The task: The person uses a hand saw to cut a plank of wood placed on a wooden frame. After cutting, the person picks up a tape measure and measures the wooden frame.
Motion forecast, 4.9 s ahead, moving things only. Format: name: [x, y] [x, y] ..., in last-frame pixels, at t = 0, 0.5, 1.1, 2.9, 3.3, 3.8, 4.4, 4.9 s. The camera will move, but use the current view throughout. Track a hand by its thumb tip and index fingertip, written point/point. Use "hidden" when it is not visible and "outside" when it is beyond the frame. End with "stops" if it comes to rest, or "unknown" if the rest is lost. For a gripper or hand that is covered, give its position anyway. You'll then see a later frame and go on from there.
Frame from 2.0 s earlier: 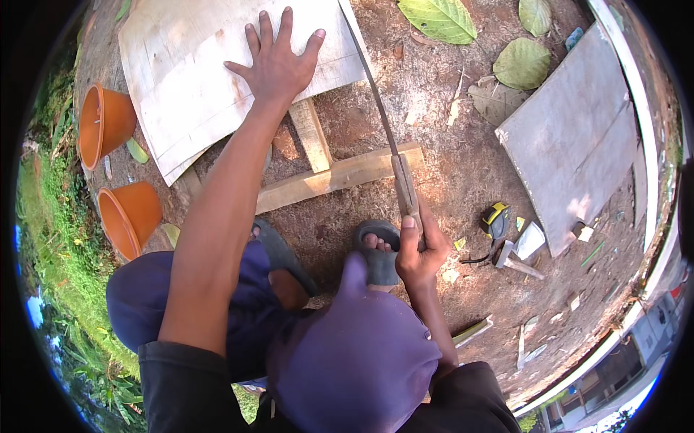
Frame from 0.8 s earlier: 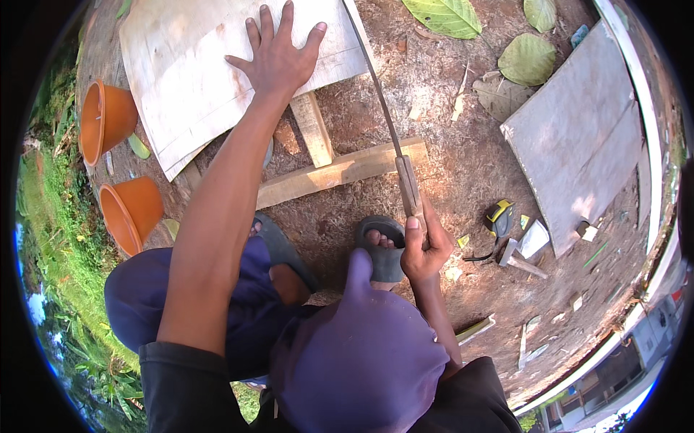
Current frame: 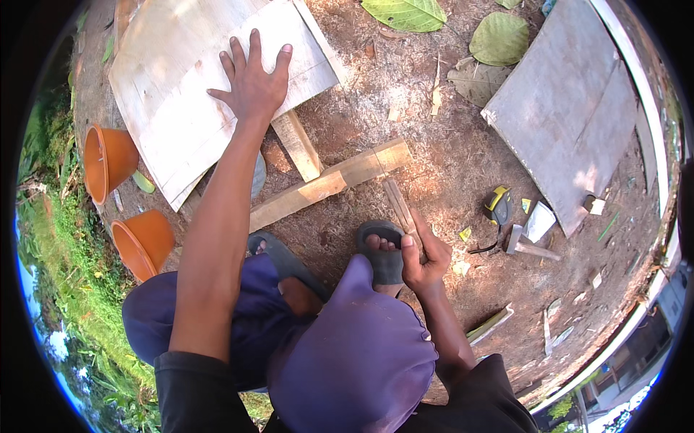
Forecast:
hand saw with wooden handle: [385, 179] [375, 163] [438, 139] [480, 190] [382, 199] [445, 148] [402, 122] [401, 110]
small rectangular plywood panel: hidden hidden [218, 102] [275, 128] [307, 122] [311, 122] [311, 122] [321, 118]
large pale plywood sheet: [171, 49] [171, 49] [171, 49] [171, 49] [171, 49] [171, 49] [167, 83] [187, 62]
right hand: [404, 239]/[410, 212] [421, 262]/[429, 233] [465, 241]/[474, 212] [486, 246]/[492, 217] [448, 245]/[451, 212] [446, 202]/[465, 175] [428, 183]/[440, 157] [412, 173]/[424, 177]

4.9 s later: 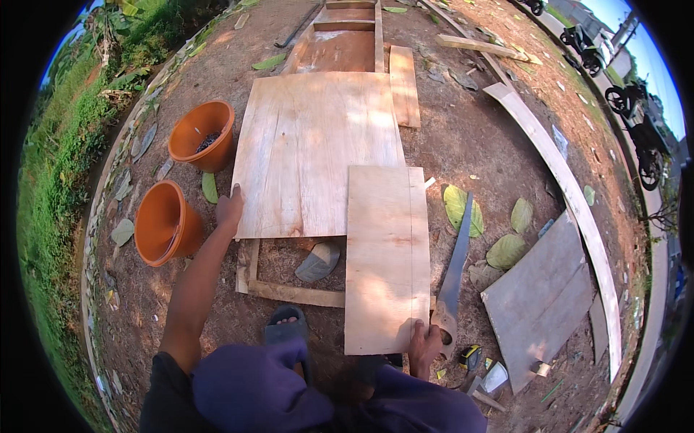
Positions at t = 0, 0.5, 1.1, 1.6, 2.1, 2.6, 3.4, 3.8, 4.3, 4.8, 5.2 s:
hand saw with wooden handle: [454, 276] [454, 276] [454, 276] [454, 276] [454, 276] [456, 275] [536, 267] [523, 245] [481, 100] [424, 77] [401, 88]
small rectangular plywood panel: [387, 260] [396, 252] [376, 208] [370, 164] [367, 141] [367, 141] [368, 137] [364, 146] [366, 149] [369, 144] [365, 137]
large pale plywood sheet: [317, 152] [284, 141] [213, 153] [210, 170] [208, 170] [208, 168] [208, 155] stops
left hand: [235, 186]/[229, 201] [197, 175]/[204, 193] [134, 200]/[139, 212] [128, 218]/[129, 233] [138, 231]/[129, 240] [142, 185]/[129, 187] [364, 102]/[347, 86] [348, 113]/[318, 112] [351, 126]/[338, 129] [355, 126]/[331, 119] [370, 100]/[364, 89]
right hand: [419, 320]/[422, 327] [430, 323]/[423, 332] [413, 260]/[415, 271] [401, 209]/[402, 220] [412, 201]/[419, 195] [423, 340]/[434, 326] [520, 330]/[526, 317] [544, 313]/[544, 310] [535, 167]/[533, 169] [450, 154]/[450, 154] [402, 172]/[413, 167]

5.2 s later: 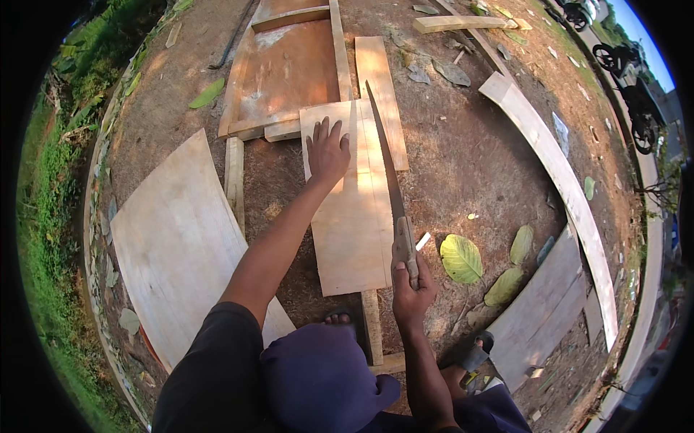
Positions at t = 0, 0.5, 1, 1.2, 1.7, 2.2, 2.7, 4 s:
hand saw with wooden handle: [395, 195] [387, 195] [379, 199] [379, 197] [378, 197] [379, 196] [379, 193] [371, 161]
left hand: [347, 137]/[336, 121] [353, 116]/[354, 103] [351, 115]/[351, 104] [351, 117]/[351, 104] [352, 120]/[354, 105] [352, 119]/[354, 104] [351, 122]/[354, 105] [353, 131]/[351, 107]
right hand: [401, 264]/[411, 248] [391, 265]/[404, 247] [382, 270]/[395, 251] [378, 271]/[393, 253] [376, 272]/[393, 253] [381, 270]/[396, 251] [383, 265]/[396, 247] [373, 229]/[386, 214]

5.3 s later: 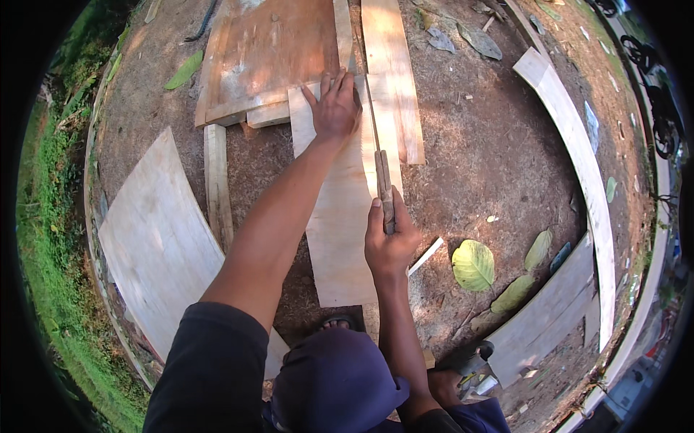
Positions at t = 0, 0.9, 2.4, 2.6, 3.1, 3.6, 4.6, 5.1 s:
hand saw with wooden handle: [376, 141] [379, 200] [372, 119] [371, 161] [371, 134] [372, 125] [375, 186] [382, 208]
right hand: [375, 210]/[390, 193] [377, 273]/[393, 255] [372, 182]/[386, 167] [373, 229]/[388, 211] [373, 196]/[389, 181] [371, 188]/[386, 173] [377, 258]/[391, 241] [382, 288]/[398, 268]

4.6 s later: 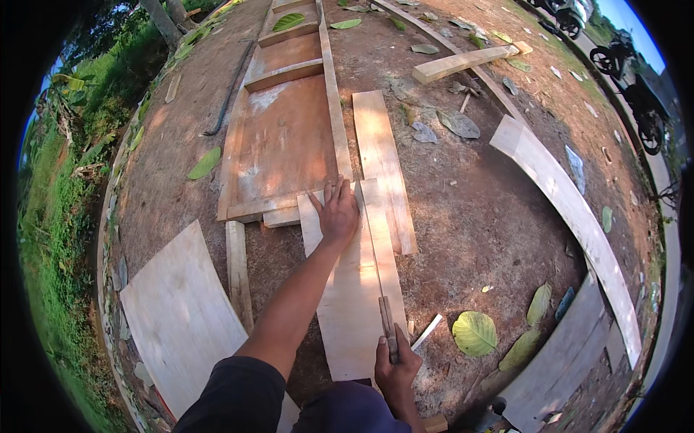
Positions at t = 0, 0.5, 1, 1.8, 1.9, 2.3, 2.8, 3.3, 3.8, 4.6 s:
hand saw with wooden handle: [378, 276] [385, 294] [383, 296] [376, 253] [370, 222] [380, 283] [383, 293] [378, 275] [399, 287] [398, 287]
right hand: [383, 336]/[395, 321] [388, 359]/[402, 342] [385, 357]/[399, 340] [379, 305]/[391, 290] [374, 273]/[385, 261] [383, 341]/[395, 324] [387, 352]/[399, 337] [384, 338]/[395, 323] [410, 367]/[424, 337] [413, 365]/[424, 344]

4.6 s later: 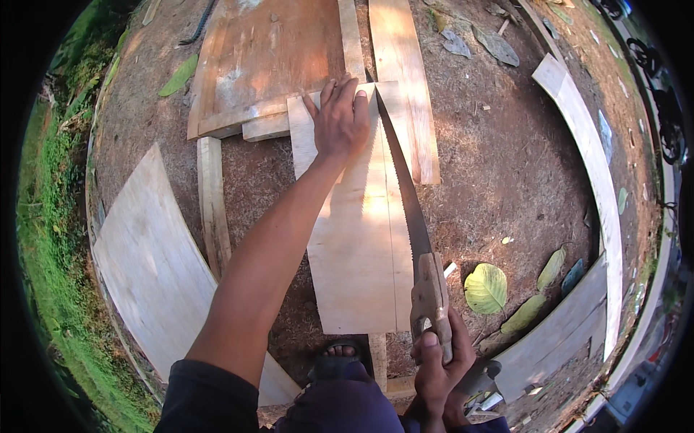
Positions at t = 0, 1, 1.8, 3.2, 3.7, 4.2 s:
hand saw with wooden handle: [416, 225] [398, 222] [394, 191] [400, 190] [397, 189] [401, 197]
left hand: [360, 93]/[355, 79] [329, 150]/[294, 137] [359, 141]/[347, 113] [391, 213]/[365, 134] stops
right hand: [427, 334]/[441, 304] [393, 299]/[408, 275] [389, 268]/[407, 244] [396, 271]/[410, 245] [395, 270]/[411, 244] [400, 279]/[413, 254]

